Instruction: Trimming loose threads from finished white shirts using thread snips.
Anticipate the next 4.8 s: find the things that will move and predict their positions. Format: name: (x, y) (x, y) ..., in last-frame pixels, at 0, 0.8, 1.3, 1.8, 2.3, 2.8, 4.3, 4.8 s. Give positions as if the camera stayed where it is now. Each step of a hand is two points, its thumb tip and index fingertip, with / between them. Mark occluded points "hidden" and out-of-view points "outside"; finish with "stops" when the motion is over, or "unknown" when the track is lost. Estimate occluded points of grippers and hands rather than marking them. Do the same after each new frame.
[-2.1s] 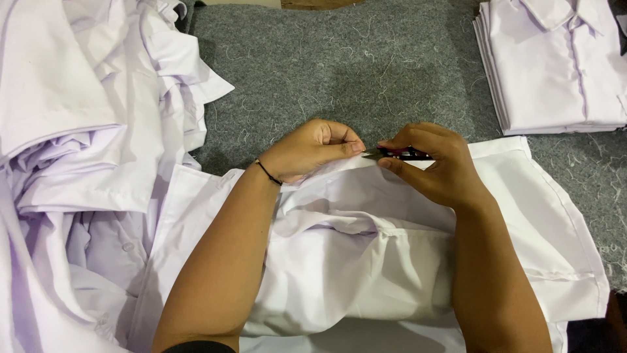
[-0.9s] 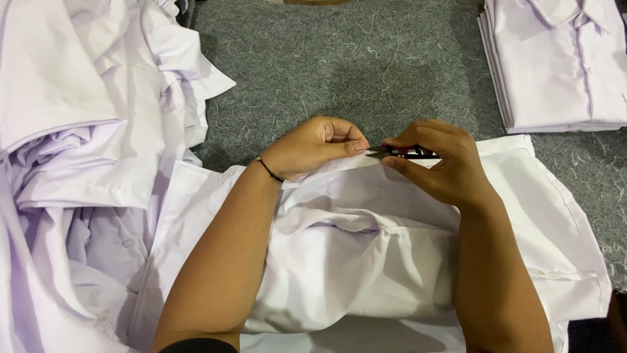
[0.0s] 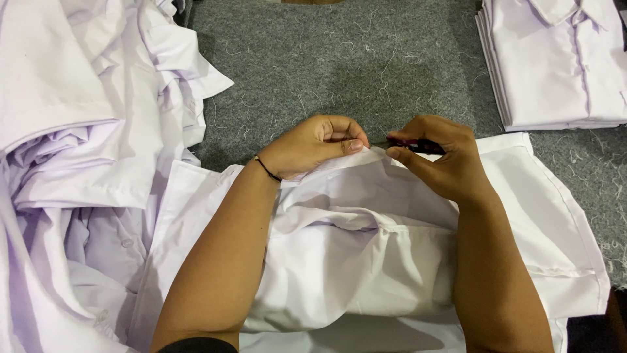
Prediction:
black and red thread snips: (409, 145) (403, 149) (419, 122) (434, 136) (421, 144) (428, 143) (428, 170) (426, 169)
left hand: (365, 144)/(367, 146) (365, 145)/(367, 145) (362, 143)/(371, 135) (349, 136)/(365, 132) (403, 156)/(403, 130) (388, 157)/(391, 148) (398, 168)/(394, 165) (398, 169)/(394, 165)
right hand: (385, 151)/(392, 142) (383, 152)/(389, 144) (405, 126)/(400, 117) (416, 144)/(412, 149) (406, 148)/(406, 153) (416, 146)/(410, 152) (418, 179)/(429, 191) (417, 176)/(420, 188)

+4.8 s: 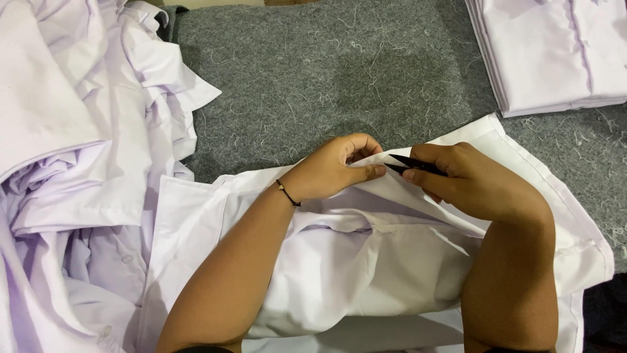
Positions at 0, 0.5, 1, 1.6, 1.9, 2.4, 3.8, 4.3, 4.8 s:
black and red thread snips: (416, 166) (414, 164) (403, 160) (397, 161) (399, 158) (411, 184) (456, 206) (424, 174) (404, 138)
left hand: (386, 168)/(383, 164) (386, 168)/(382, 163) (383, 156)/(383, 163) (380, 150)/(382, 159) (378, 151)/(384, 152) (392, 172)/(390, 161) (382, 177)/(380, 170) (387, 170)/(388, 160) (378, 144)/(370, 138)
right hand: (407, 174)/(411, 185) (405, 173)/(423, 186) (404, 164)/(427, 182) (405, 163)/(407, 177) (409, 160)/(413, 178) (417, 169)/(402, 194) (468, 188)/(435, 190) (388, 175)/(396, 158) (379, 141)/(384, 141)

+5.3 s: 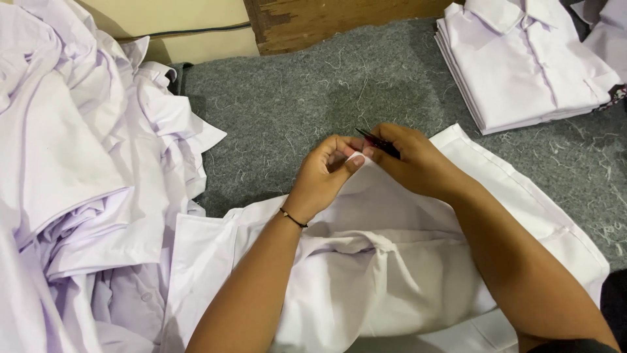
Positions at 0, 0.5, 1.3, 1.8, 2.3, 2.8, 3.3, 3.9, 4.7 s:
black and red thread snips: (380, 144) (391, 149) (403, 154) (402, 155) (401, 156) (401, 157) (401, 157) (402, 157) (408, 155)
left hand: (364, 158)/(357, 156) (365, 161)/(358, 157) (369, 162)/(363, 156) (370, 162)/(366, 159) (371, 163)/(369, 161) (372, 162)/(370, 161) (372, 164)/(370, 162) (370, 164)/(366, 158) (370, 164)/(367, 157)
right hand: (372, 150)/(374, 148) (376, 152)/(377, 150) (387, 160)/(383, 148) (383, 162)/(380, 148) (382, 159)/(377, 151) (381, 160)/(378, 152) (381, 159)/(378, 154) (383, 162)/(379, 149) (387, 154)/(383, 146)

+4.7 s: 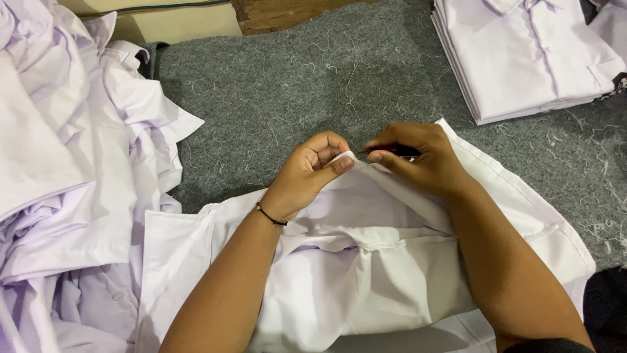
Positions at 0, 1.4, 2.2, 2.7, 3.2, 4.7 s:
black and red thread snips: (392, 151) (424, 131) (424, 129) (450, 128) (436, 149) (429, 196)
left hand: (352, 159)/(349, 152) (356, 174)/(364, 165) (347, 169)/(354, 168) (334, 176)/(332, 185) (375, 185)/(374, 152) (399, 202)/(399, 192)
right hand: (368, 150)/(366, 141) (395, 148)/(405, 137) (405, 143)/(410, 136) (434, 145)/(440, 136) (412, 164)/(412, 153) (422, 207)/(427, 222)

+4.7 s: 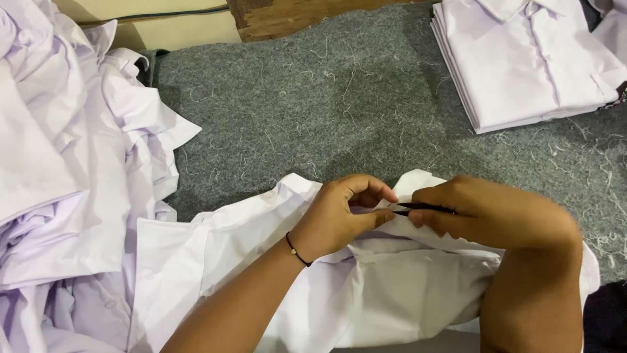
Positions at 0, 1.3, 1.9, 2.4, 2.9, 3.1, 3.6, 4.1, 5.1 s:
black and red thread snips: (423, 207) (417, 200) (415, 202) (420, 227) (418, 230) (443, 206) (413, 187) (380, 156) (393, 141)
white shirt: (361, 268) (361, 271) (363, 275) (359, 280) (358, 281) (358, 280) (357, 279) (357, 277) (361, 269)
left hand: (393, 214)/(393, 203) (384, 202)/(393, 195) (386, 206)/(393, 192) (382, 215)/(385, 168) (382, 218)/(388, 172) (378, 214)/(382, 170) (368, 189)/(363, 161) (350, 169)/(345, 150) (357, 176)/(350, 156)
right hand: (416, 219)/(422, 234) (409, 210)/(419, 225) (407, 211)/(416, 228) (414, 199)/(410, 233) (414, 209)/(403, 234) (442, 186)/(428, 210) (380, 197)/(383, 175) (359, 167)/(364, 165) (393, 142)/(380, 148)

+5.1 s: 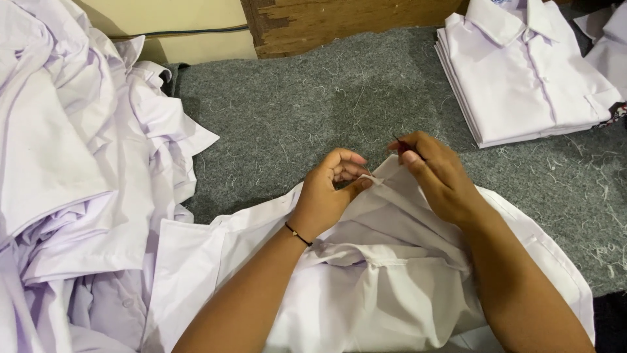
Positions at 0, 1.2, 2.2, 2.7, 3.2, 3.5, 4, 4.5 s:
black and red thread snips: (407, 148) (405, 178) (416, 165) (414, 167) (413, 177) (404, 183) (402, 200) (404, 201)
left hand: (371, 180)/(364, 162) (372, 181)/(359, 154) (373, 182)/(363, 151) (371, 185)/(369, 157) (367, 191)/(378, 161) (365, 183)/(363, 160) (373, 180)/(376, 187) (370, 182)/(376, 191)
right hand: (407, 149)/(394, 154) (392, 185)/(393, 179) (401, 165)/(396, 154) (399, 163)/(390, 151) (384, 191)/(386, 169) (383, 191)/(385, 180) (382, 193)/(389, 193) (381, 196)/(391, 196)

